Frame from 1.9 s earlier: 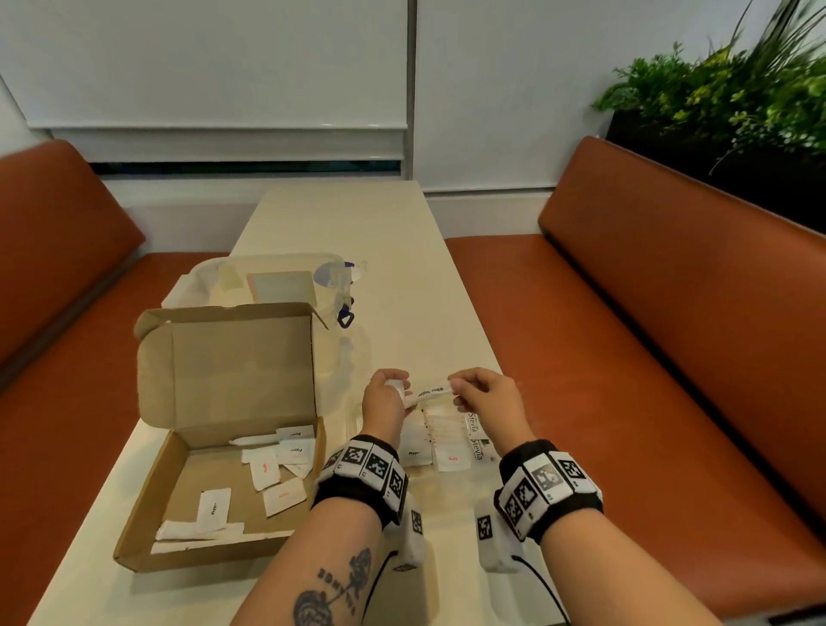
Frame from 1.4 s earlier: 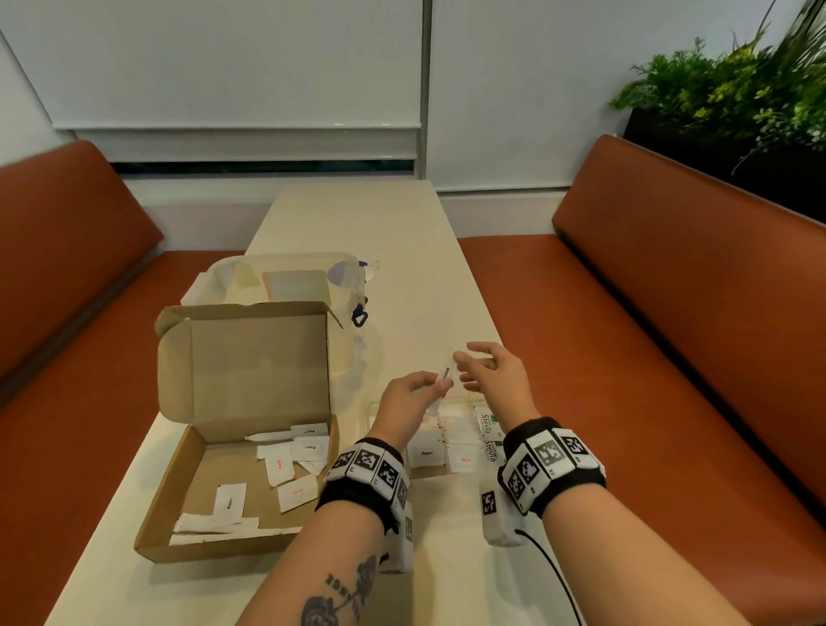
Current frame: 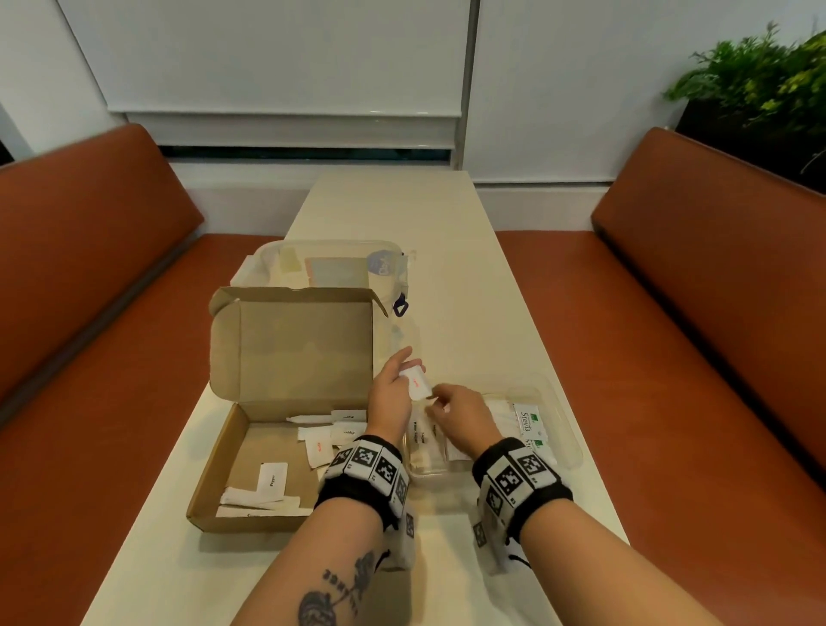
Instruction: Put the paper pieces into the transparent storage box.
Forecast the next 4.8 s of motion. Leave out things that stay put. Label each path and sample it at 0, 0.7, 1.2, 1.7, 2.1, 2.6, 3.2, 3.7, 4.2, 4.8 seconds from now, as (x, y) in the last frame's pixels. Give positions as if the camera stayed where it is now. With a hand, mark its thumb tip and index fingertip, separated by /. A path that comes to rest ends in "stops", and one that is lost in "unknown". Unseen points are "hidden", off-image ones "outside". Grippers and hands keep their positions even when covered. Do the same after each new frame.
white sachet with red print: (416, 382) (516, 386) (509, 418) (494, 433) (498, 437) (494, 436) hidden hidden hidden hidden
white sachet with black print: (348, 434) (348, 434) (348, 434) (348, 434) (348, 434) (348, 434) (350, 436) (352, 437) (344, 427) (333, 414)
left hand: (401, 385)/(414, 352) (511, 395)/(512, 381) (453, 389)/(444, 362) (457, 391)/(448, 361) (483, 412)/(459, 364) (478, 403)/(459, 366) (417, 364)/(423, 378) (346, 458)/(358, 408) (349, 449)/(365, 430) (353, 414)/(349, 413)
right hand: (427, 405)/(424, 395) (515, 395)/(515, 371) (515, 416)/(524, 413) (503, 457)/(509, 446) (496, 448)/(511, 443) (492, 460)/(505, 449) (411, 391)/(426, 397) (363, 439)/(360, 414) (365, 437)/(360, 426) (361, 403)/(353, 405)

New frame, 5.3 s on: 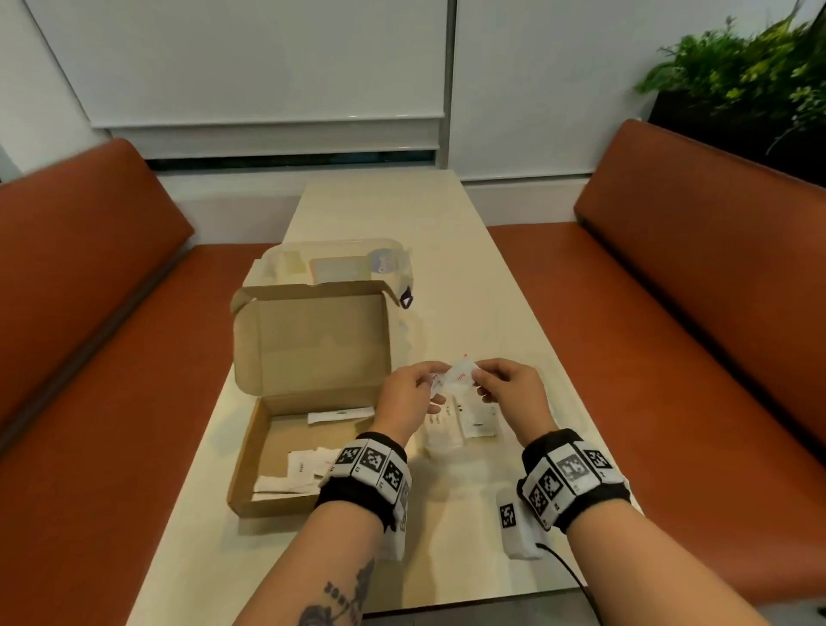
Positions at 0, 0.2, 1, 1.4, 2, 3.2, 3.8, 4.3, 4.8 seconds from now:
white sachet with red print: (461, 374) (489, 380) (507, 404) (508, 415) (508, 417) hidden hidden hidden hidden
white sachet with black print: (439, 383) (444, 387) (462, 400) (462, 400) (463, 402) (474, 423) stops
left hand: (423, 376)/(449, 366) (481, 379)/(481, 375) (476, 391)/(479, 388) (461, 400)/(468, 385) (457, 409)/(469, 384) (419, 417)/(420, 366) (421, 415)/(418, 367) (353, 397)/(360, 401) (330, 460)/(337, 438)
right hand: (476, 371)/(470, 369) (502, 369)/(490, 362) (514, 399)/(517, 402) (520, 424)/(521, 425) (516, 434)/(524, 423) (486, 419)/(484, 417) (479, 419)/(480, 418) (361, 410)/(362, 421) (357, 463)/(350, 452)

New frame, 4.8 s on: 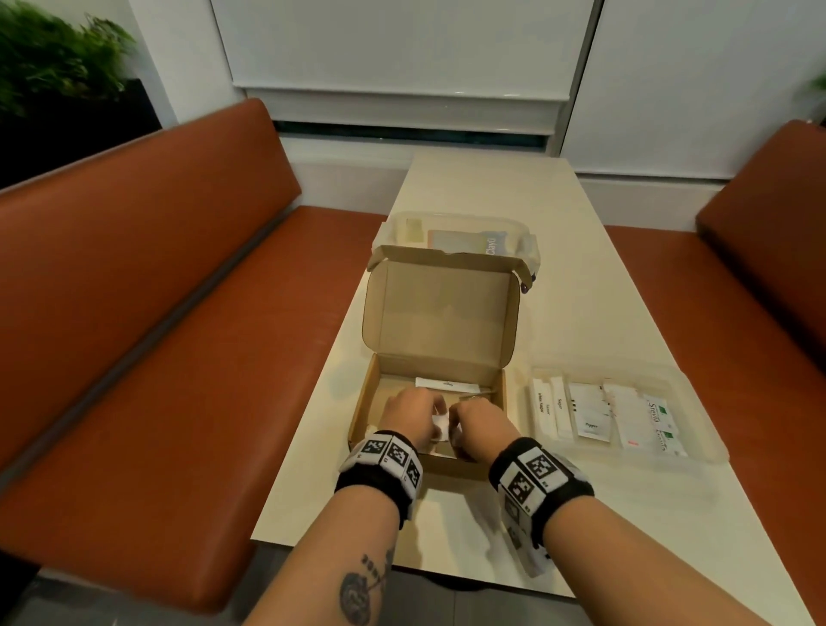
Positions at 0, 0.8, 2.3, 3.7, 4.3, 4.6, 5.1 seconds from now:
white sachet with red print: (468, 425) (463, 406) (633, 419) hidden hidden hidden hidden
white sachet with red print: (440, 425) (434, 383) (570, 393) (606, 388) (630, 418) stops
left hand: (434, 426)/(441, 406) (432, 381)/(442, 381) (576, 390)/(583, 381) (597, 388)/(581, 348) (535, 411)/(534, 356) (534, 412)/(535, 358) (545, 401)/(535, 356)
right hand: (461, 434)/(453, 422) (457, 408)/(459, 403) (643, 422)/(640, 420) (609, 385)/(612, 384) (627, 430)/(624, 431) (639, 446)/(649, 435) (630, 430)/(643, 426)

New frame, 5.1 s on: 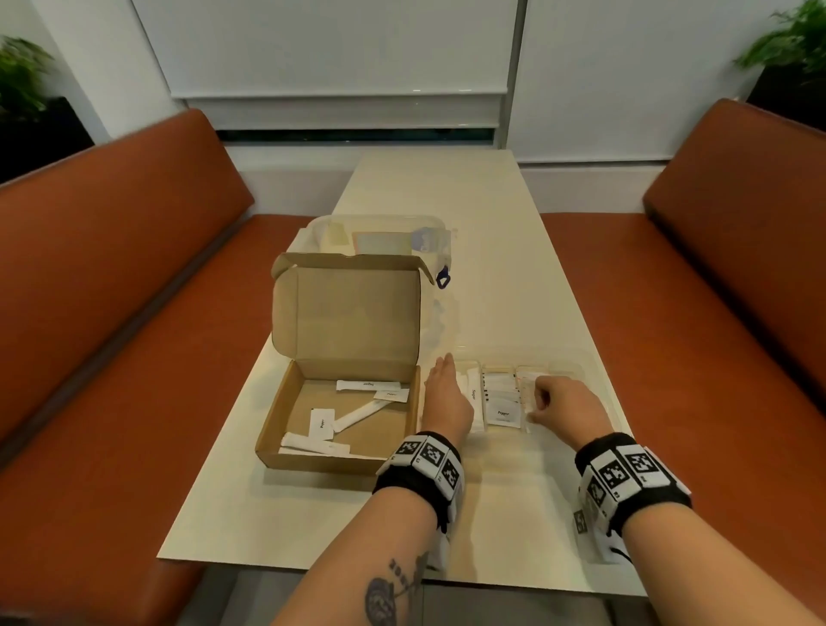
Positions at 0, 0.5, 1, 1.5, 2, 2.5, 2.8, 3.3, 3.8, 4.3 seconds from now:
white sachet with black print: (321, 423) hidden hidden hidden hidden hidden (334, 400) (385, 412) hidden hidden
white paper stick packet: (360, 413) (360, 413) (346, 416) (344, 407) (353, 432) (350, 430) (355, 394) (414, 347) (476, 359) (491, 355)
white paper stick packet: hidden hidden hidden hidden hidden hidden hidden (410, 373) (455, 387) (459, 388)
white paper stick packet: hidden hidden hidden hidden hidden hidden hidden (385, 365) (431, 344) (438, 335)
left hand: (453, 394)/(446, 351) (332, 395)/(340, 395) (315, 421)/(320, 404) (326, 407)/(332, 406) (335, 451)/(339, 438) (318, 453)/(323, 436) (328, 413)/(332, 408) (389, 358)/(394, 356) (454, 353)/(459, 354) (469, 345)/(464, 350)
right hand: (538, 415)/(544, 410) (395, 392)/(388, 387) (382, 393)/(377, 394) (365, 407)/(373, 402) (365, 438)/(367, 432) (363, 455)/(370, 442) (357, 421)/(368, 415) (399, 367)/(407, 366) (472, 374)/(465, 376) (509, 364)/(488, 336)

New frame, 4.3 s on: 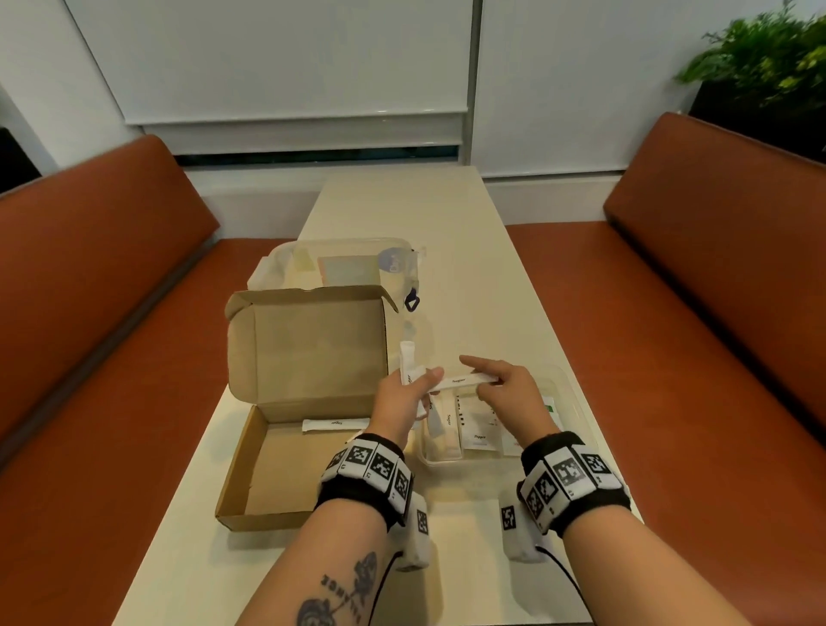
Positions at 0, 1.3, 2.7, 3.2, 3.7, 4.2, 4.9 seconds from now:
white paper stick packet: (462, 381) (433, 423) (443, 424) hidden hidden hidden hidden
white paper stick packet: (432, 416) (417, 397) (458, 355) (469, 366) (448, 364) (441, 383) (435, 421)
left hand: (440, 371)/(436, 376) (421, 361)/(426, 371) (442, 352)/(434, 347) (448, 375)/(441, 372) (445, 372)/(444, 378) (431, 371)/(433, 380) (415, 353)/(425, 364)
right hand: (482, 387)/(459, 360) (446, 416)/(442, 411) (483, 357)/(481, 363) (481, 351)/(488, 338) (456, 374)/(457, 371) (448, 391)/(452, 381) (433, 434)/(430, 398)

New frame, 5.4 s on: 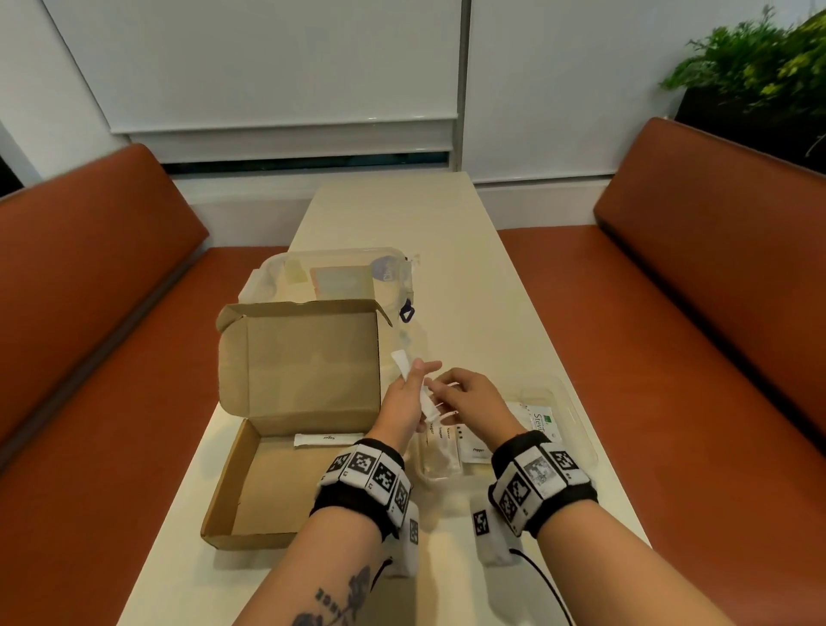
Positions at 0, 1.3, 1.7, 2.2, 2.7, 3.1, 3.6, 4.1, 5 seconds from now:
white paper stick packet: (429, 405) (485, 400) (480, 414) (439, 441) (445, 445) (445, 445) (445, 445) (445, 445) hidden
white paper stick packet: (403, 365) (418, 362) (421, 364) (406, 374) (399, 377) (415, 387) (455, 379) (464, 370) (430, 434)
left hand: (419, 358)/(442, 364) (447, 365)/(448, 367) (444, 367)/(446, 372) (417, 371)/(431, 383) (404, 369)/(421, 379) (408, 361)/(433, 360) (437, 372)/(434, 364) (462, 375)/(461, 377) (409, 413)/(408, 411)
right hand: (433, 384)/(430, 391) (472, 393)/(474, 390) (462, 401)/(467, 397) (455, 424)/(447, 422) (440, 441)/(443, 406) (437, 386)/(436, 405) (471, 362)/(467, 355) (469, 366)/(467, 363) (431, 423)/(433, 412)

